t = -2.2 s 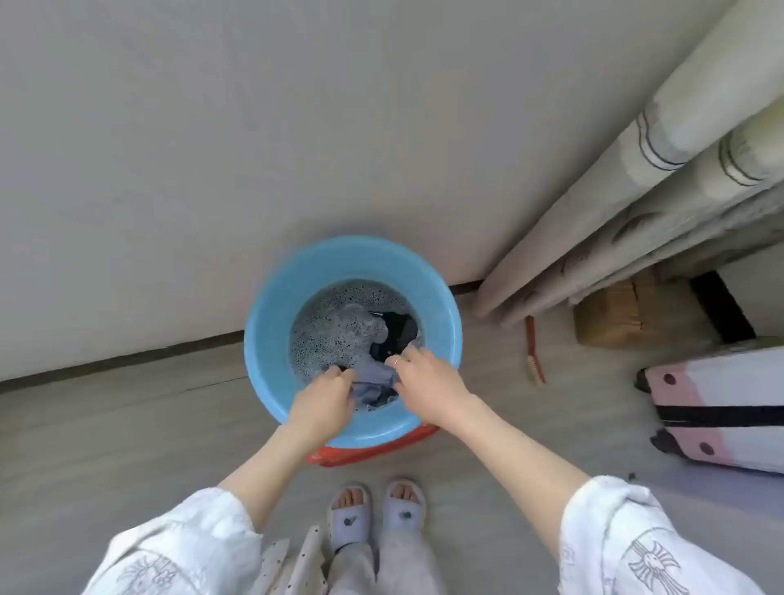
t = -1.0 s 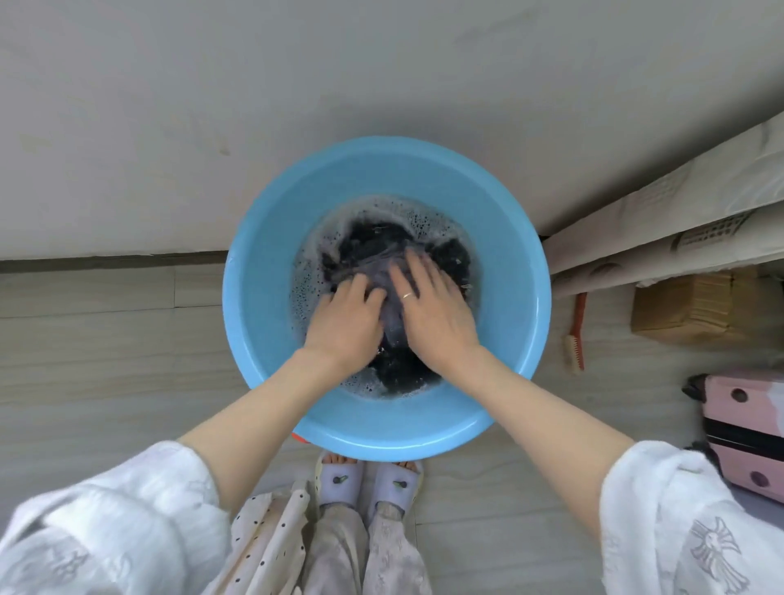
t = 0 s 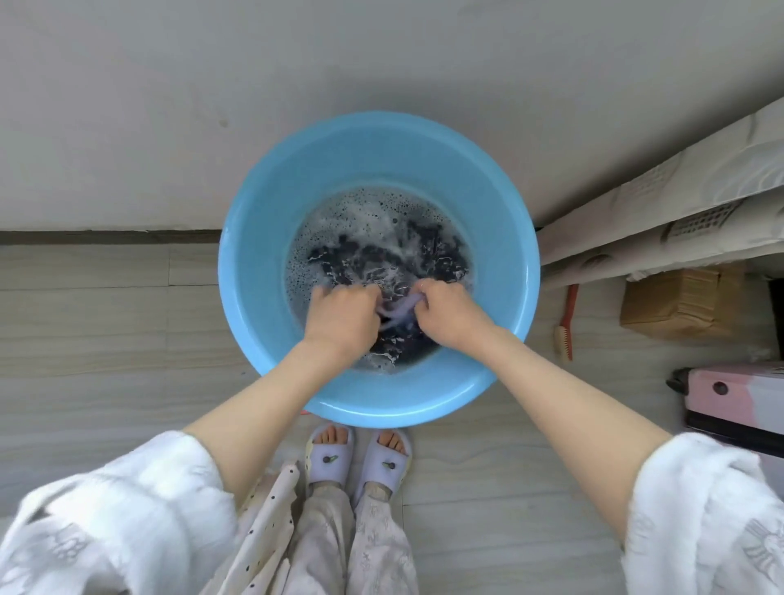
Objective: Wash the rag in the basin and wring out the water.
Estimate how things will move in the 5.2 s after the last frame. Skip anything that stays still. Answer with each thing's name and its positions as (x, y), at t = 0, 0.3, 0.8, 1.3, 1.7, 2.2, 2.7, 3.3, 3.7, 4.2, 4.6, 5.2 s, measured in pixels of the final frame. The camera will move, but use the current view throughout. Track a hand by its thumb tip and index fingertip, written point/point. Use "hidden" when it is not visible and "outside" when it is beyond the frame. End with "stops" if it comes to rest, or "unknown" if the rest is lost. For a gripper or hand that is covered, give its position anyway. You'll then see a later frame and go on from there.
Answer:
purple rag: (397, 307) (406, 296) (409, 295) (404, 289) (398, 281) (397, 251) (401, 267) (376, 268) (366, 255) (425, 264) (404, 263) (381, 262)
left hand: (366, 306)/(374, 297) (388, 311)/(389, 269) (371, 294)/(390, 265) (398, 292)/(391, 268) (389, 281)/(374, 279) (392, 271)/(393, 257) (407, 193)/(430, 225) (371, 205)/(363, 260) (335, 206)/(346, 226) (382, 275)/(432, 198) (373, 275)/(390, 237) (364, 269)/(350, 268)
right hand: (426, 298)/(411, 296) (423, 302)/(425, 259) (417, 297)/(414, 295) (406, 332)/(422, 314) (418, 274)/(409, 271) (422, 277)/(417, 268) (366, 292)/(375, 300) (384, 270)/(385, 261) (378, 268)/(389, 253) (388, 240)/(392, 273) (375, 302)/(410, 291) (382, 248)/(389, 250)

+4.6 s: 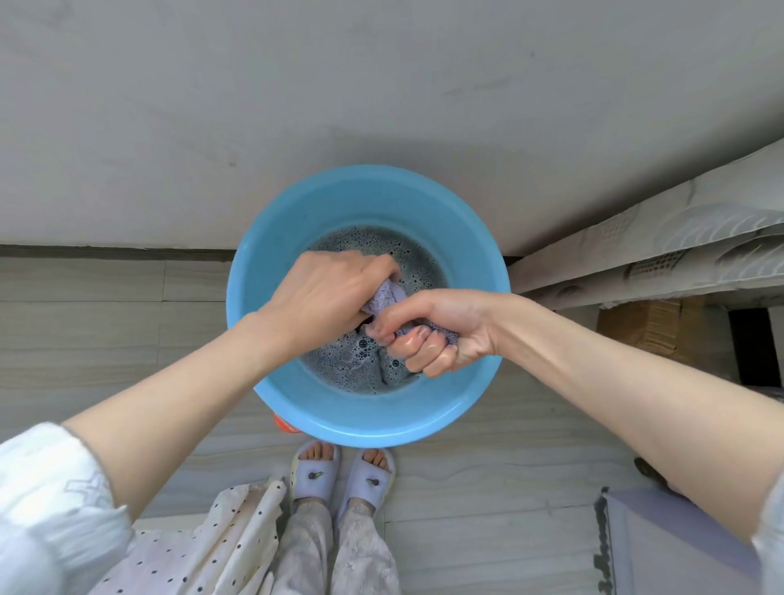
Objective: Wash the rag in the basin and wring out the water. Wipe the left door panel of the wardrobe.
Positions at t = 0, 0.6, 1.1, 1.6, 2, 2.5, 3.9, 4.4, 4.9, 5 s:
purple rag: (392, 304) (372, 299) (377, 272) (381, 268) (378, 260) (378, 263) hidden hidden hidden hidden
left hand: (365, 310)/(380, 278) (357, 304)/(344, 303) (379, 306)/(363, 296) (404, 306)/(375, 293) (411, 296)/(374, 288) (358, 274)/(357, 249) unknown
right hand: (367, 339)/(396, 331) (373, 287)/(379, 288) (381, 248)/(384, 239) (384, 244)/(387, 237) (377, 239)/(387, 230) (399, 293)/(409, 256) unknown

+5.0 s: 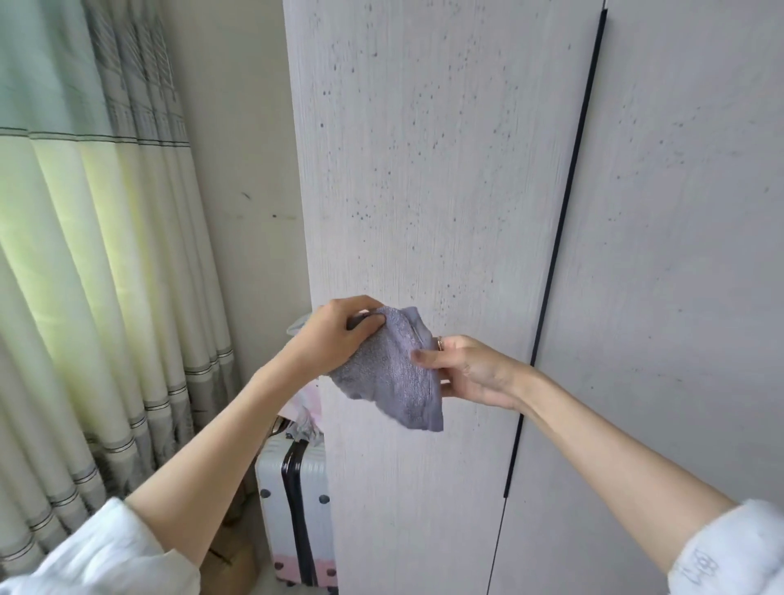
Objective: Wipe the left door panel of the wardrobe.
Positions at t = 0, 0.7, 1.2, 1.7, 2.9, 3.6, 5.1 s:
purple rag: (392, 366) (372, 325) (432, 229) (496, 29) outside outside outside
left hand: (380, 312)/(387, 313) (361, 330)/(372, 310) (432, 212)/(439, 202) outside/(488, 8) outside outside outside
right hand: (404, 356)/(391, 360) (391, 284)/(391, 286) (441, 220)/(439, 235) (494, 25)/(497, 22) outside outside outside

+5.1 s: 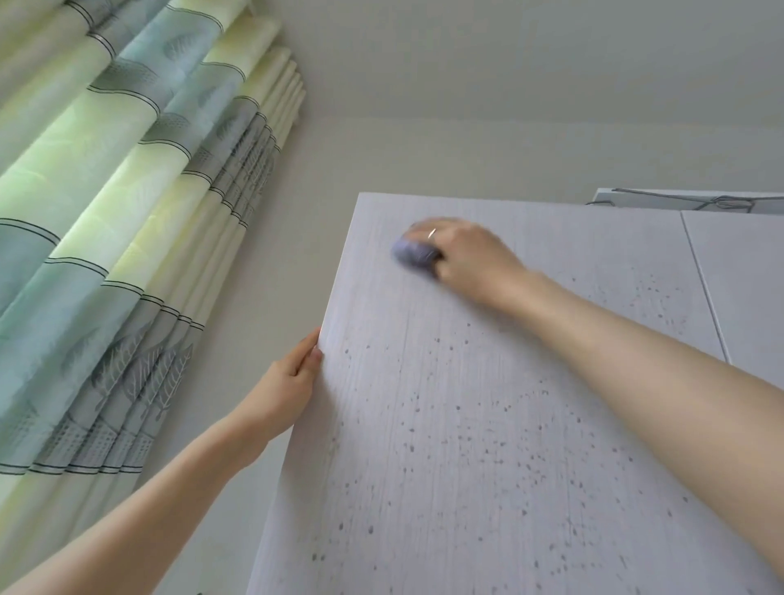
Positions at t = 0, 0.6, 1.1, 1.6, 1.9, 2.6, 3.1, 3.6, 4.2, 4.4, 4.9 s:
purple rag: (416, 252) (468, 250) (531, 256) (545, 285) (598, 264) (648, 269) (662, 325) (608, 369) (504, 430) (531, 341) (437, 366)
left hand: (320, 343)/(342, 322) (314, 343)/(337, 342) (315, 343)/(321, 329) (310, 352)/(313, 329) (312, 353)/(315, 331) (311, 355)/(316, 333) (305, 373)/(310, 349) (300, 394)/(303, 365) (297, 409)/(300, 375) (298, 411)/(305, 374) (297, 414)/(316, 374)
right hand: (430, 256)/(404, 247) (479, 256)/(455, 235) (546, 265)/(519, 240) (564, 300)/(534, 266) (624, 274)/(584, 246) (672, 284)/(645, 246) (682, 344)/(661, 306) (616, 391)/(606, 361) (519, 447)/(507, 416) (546, 346)/(531, 326) (449, 376)/(439, 357)

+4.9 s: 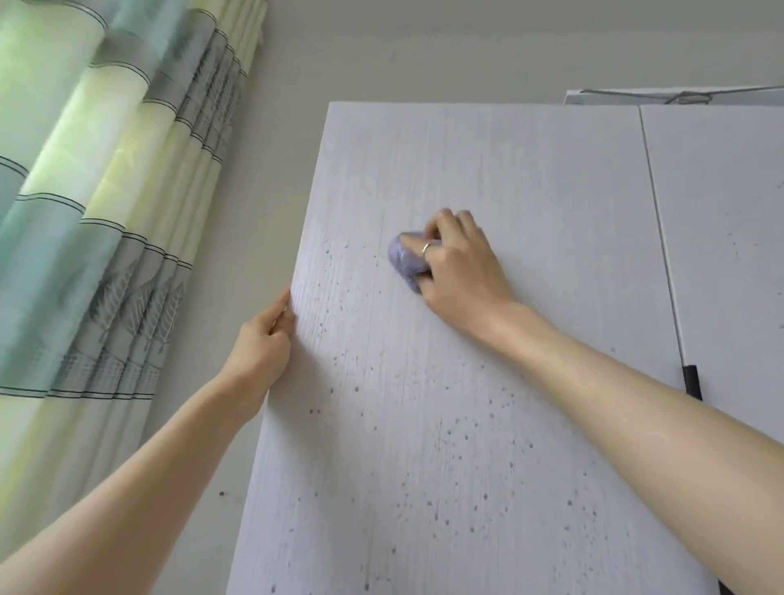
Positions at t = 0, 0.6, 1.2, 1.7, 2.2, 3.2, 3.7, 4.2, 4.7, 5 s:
purple rag: (408, 259) (332, 297) (334, 198) (287, 377) (310, 424) (428, 381) (512, 347) (566, 378) (613, 493) (622, 377)
left hand: (286, 311)/(300, 277) (288, 315)/(300, 283) (280, 329)/(307, 280) (259, 355)/(283, 341) (273, 372)/(303, 347) (265, 384)/(289, 357) (265, 387)/(284, 363) (257, 407)/(284, 379) (253, 423)/(275, 398) (252, 436)/(269, 426)
right hand: (418, 267)/(410, 252) (336, 298)/(321, 275) (346, 197)/(333, 182) (311, 389)/(286, 371) (350, 445)/(310, 431) (465, 397)/(436, 380) (542, 365)/(524, 348) (592, 395)/(584, 372) (654, 513)/(642, 504) (659, 397)/(632, 366)

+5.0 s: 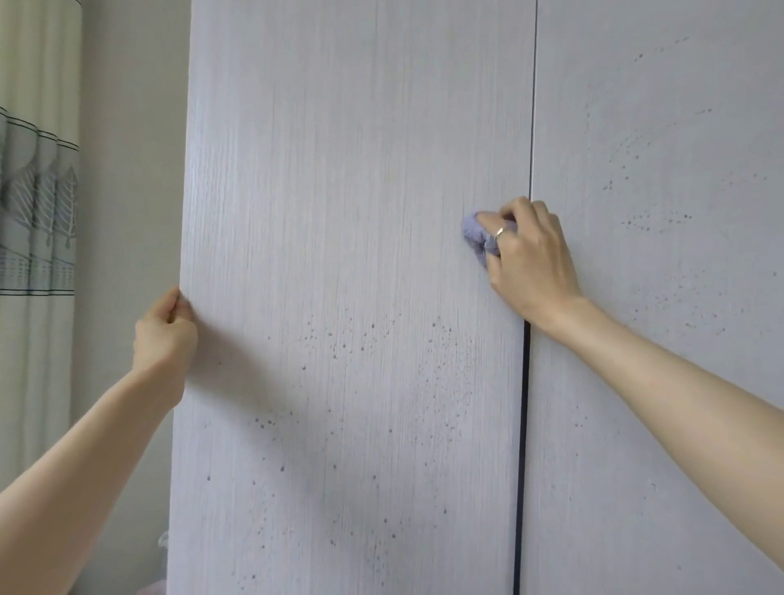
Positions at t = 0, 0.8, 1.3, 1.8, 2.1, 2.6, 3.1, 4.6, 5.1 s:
purple rag: (484, 234) (426, 415) (370, 403) (314, 408) (308, 338) (246, 357) (194, 364) (237, 477) (288, 463)
left hand: (176, 302)/(194, 295) (181, 340)/(194, 317) (180, 348)/(194, 319) (180, 351)/(195, 326) (178, 355)/(193, 325) (180, 361)/(197, 328) (171, 372)/(197, 344) (177, 437)/(182, 399) (172, 459)/(192, 424)
right hand: (506, 248)/(492, 225) (442, 409)/(424, 391) (384, 389)/(370, 375) (319, 393)/(312, 380) (321, 343)/(312, 323) (263, 365)/(248, 339) (228, 363)/(207, 344) (262, 467)/(240, 454) (294, 469)/(280, 454)

